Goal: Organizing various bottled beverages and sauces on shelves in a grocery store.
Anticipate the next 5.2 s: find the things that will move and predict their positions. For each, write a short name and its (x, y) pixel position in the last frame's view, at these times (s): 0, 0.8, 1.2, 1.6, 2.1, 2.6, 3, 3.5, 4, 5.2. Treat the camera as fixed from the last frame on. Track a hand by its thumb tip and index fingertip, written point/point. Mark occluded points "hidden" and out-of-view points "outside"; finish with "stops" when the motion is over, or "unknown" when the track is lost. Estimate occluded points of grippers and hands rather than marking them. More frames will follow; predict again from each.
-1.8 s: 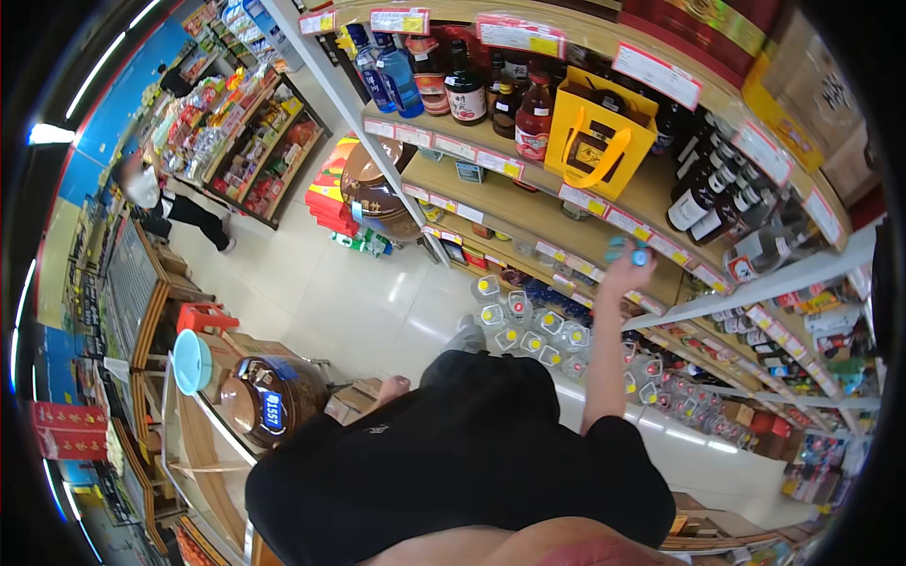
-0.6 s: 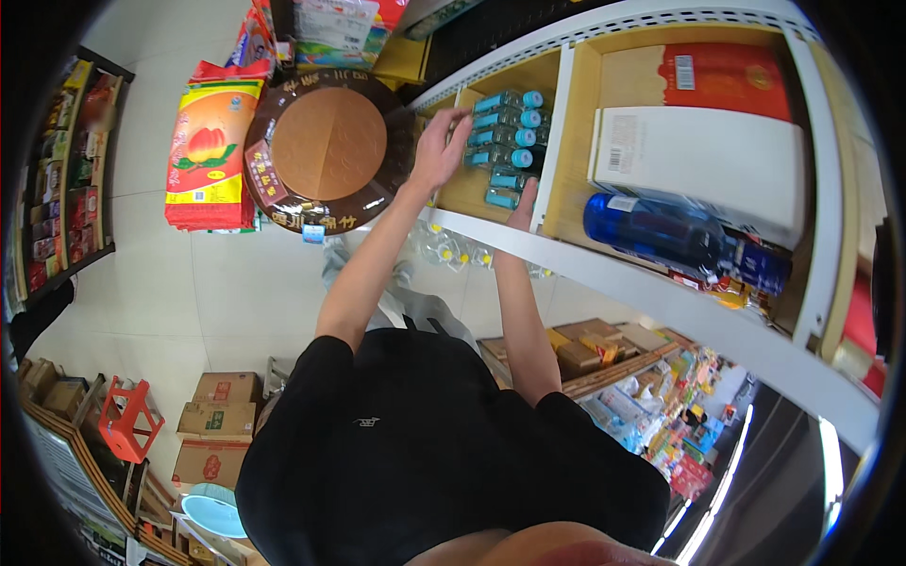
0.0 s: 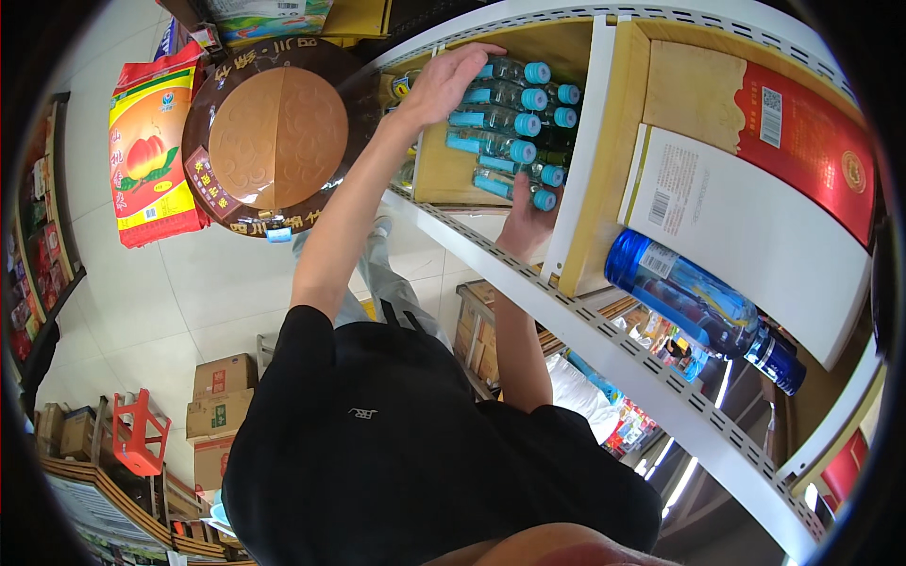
pair of small clear bottles with light blue caps: (514, 181) (517, 179) (532, 169) (541, 159) (541, 154) (537, 147) (485, 119) stops
left hand: (484, 55)/(498, 53) (510, 52)/(496, 73) (509, 51)/(507, 74) (506, 55)/(500, 78) (510, 49)/(509, 76) (507, 41)/(504, 63) (365, 142)/(382, 127) (437, 301)/(422, 282) (549, 245)/(488, 187) (464, 285)/(452, 289)
right hand: (521, 181)/(556, 173) (491, 192)/(498, 186) (491, 178)/(502, 172) (491, 169)/(508, 158) (462, 165)/(485, 154) (466, 162)/(491, 157) (476, 204)/(481, 193) (459, 295)/(455, 293) (438, 351)/(433, 354) (542, 304)/(538, 301)

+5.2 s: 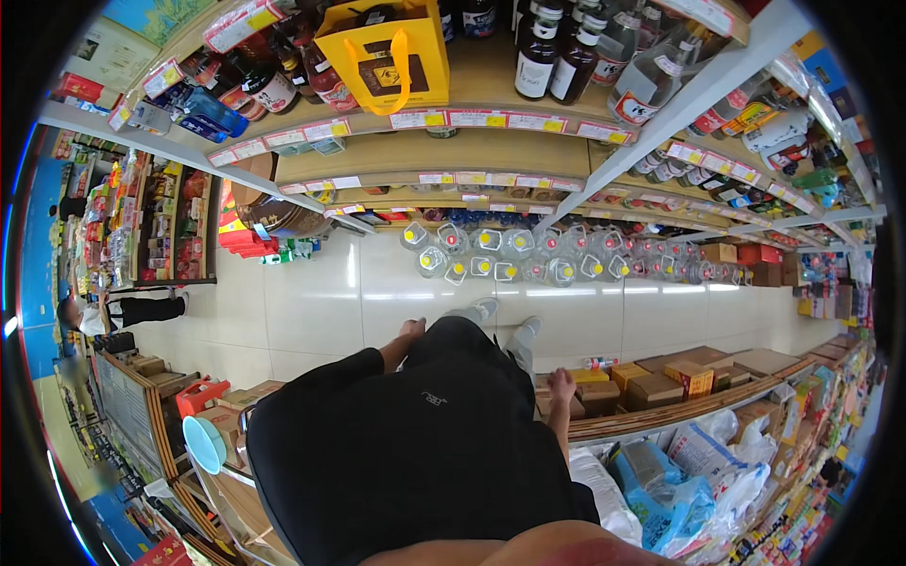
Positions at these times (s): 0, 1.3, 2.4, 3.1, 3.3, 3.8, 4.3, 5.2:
pair of dark green glass bottles: hidden (732, 171) (724, 189) (753, 205) (747, 248) (669, 310) (562, 345) (345, 151)
left hand: (427, 320)/(423, 328) (536, 287)/(524, 281) (554, 370)/(551, 376) (628, 348)/(614, 348) (681, 315)/(657, 306) (681, 318)/(661, 301) (581, 335)/(536, 339) (362, 180)/(332, 167)
right hand: (558, 366)/(556, 364) (584, 400)/(577, 404) (744, 181)/(748, 177) (768, 200)/(773, 195) (756, 234)/(762, 221) (677, 313)/(679, 294) (583, 356)/(549, 325) (360, 165)/(372, 129)

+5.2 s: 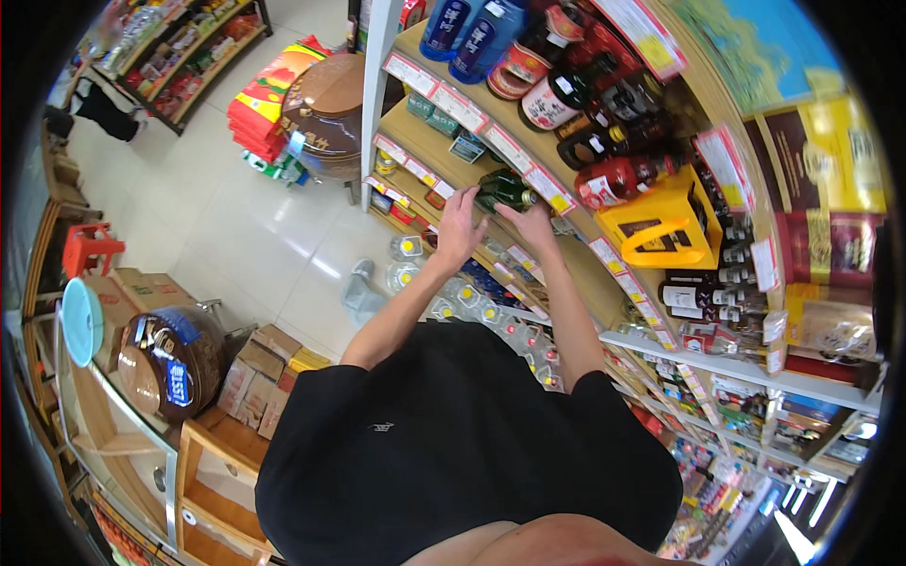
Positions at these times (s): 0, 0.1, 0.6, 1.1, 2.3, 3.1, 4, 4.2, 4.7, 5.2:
left hand: (486, 220)/(477, 186) (480, 206)/(475, 182) (484, 207)/(488, 204) (483, 195)/(484, 199) (372, 292)/(372, 299) (459, 320)/(456, 311) (427, 326)/(424, 328) (460, 325)/(453, 321) (657, 408)/(665, 390) (683, 392)/(690, 378)
right hand: (498, 209)/(524, 185) (494, 200)/(528, 179) (491, 195)/(521, 190) (489, 189)/(507, 191) (456, 417)/(455, 417) (415, 445)/(413, 440) (460, 459)/(458, 456) (513, 452)/(512, 448) (606, 451)/(605, 447) (655, 448)/(657, 442)

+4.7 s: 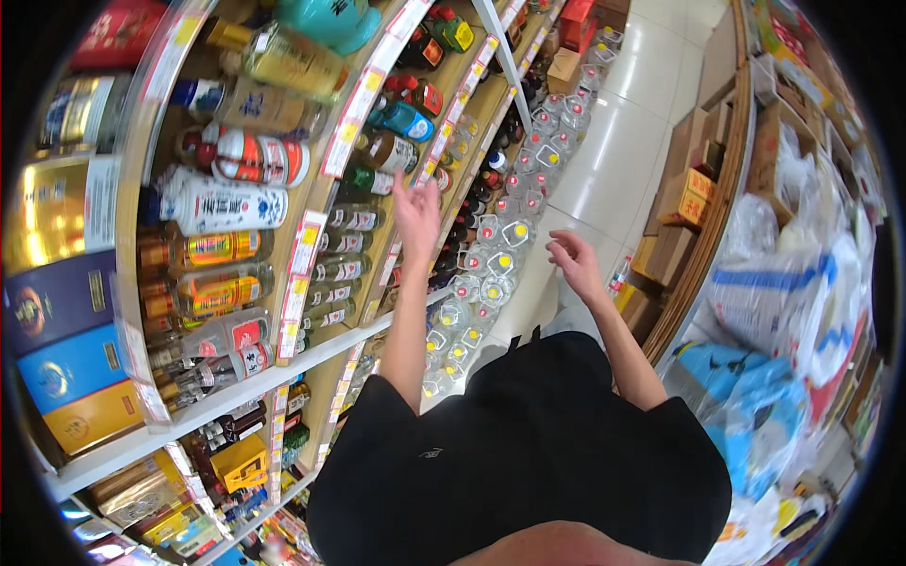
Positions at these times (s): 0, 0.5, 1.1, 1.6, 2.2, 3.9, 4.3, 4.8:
teal glass bottle with blue label: (403, 120) (409, 123) (457, 225) (478, 343) (464, 343) (311, 445) (317, 398) (304, 409)
teal glass bottle with blue label: hidden hidden (397, 119) (403, 118) (411, 118) (322, 393) (314, 386) (308, 391)
left hand: (435, 184)/(406, 171) (404, 114)/(374, 115) (463, 237)/(442, 238) (479, 348)/(465, 352) (468, 353)/(455, 357) (310, 448)/(303, 449) (301, 401)/(289, 398) (293, 408)/(285, 403)
right hand: (553, 244)/(550, 233) (532, 134)/(525, 122) (380, 102)/(374, 97) (389, 122)/(375, 109) (427, 113)/(415, 103) (307, 395)/(301, 381) (299, 385)/(296, 370) (290, 390)/(284, 376)

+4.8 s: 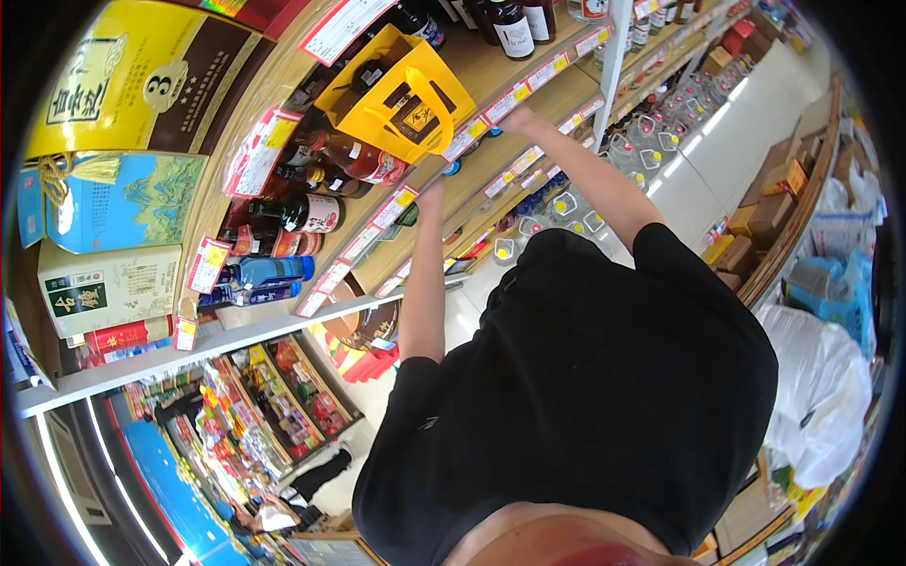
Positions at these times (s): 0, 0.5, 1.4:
left hand: (439, 156)/(428, 146) (487, 220)/(469, 199) (604, 284)/(594, 278)
right hand: (477, 113)/(475, 97) (617, 294)/(622, 292) (713, 361)/(703, 362)

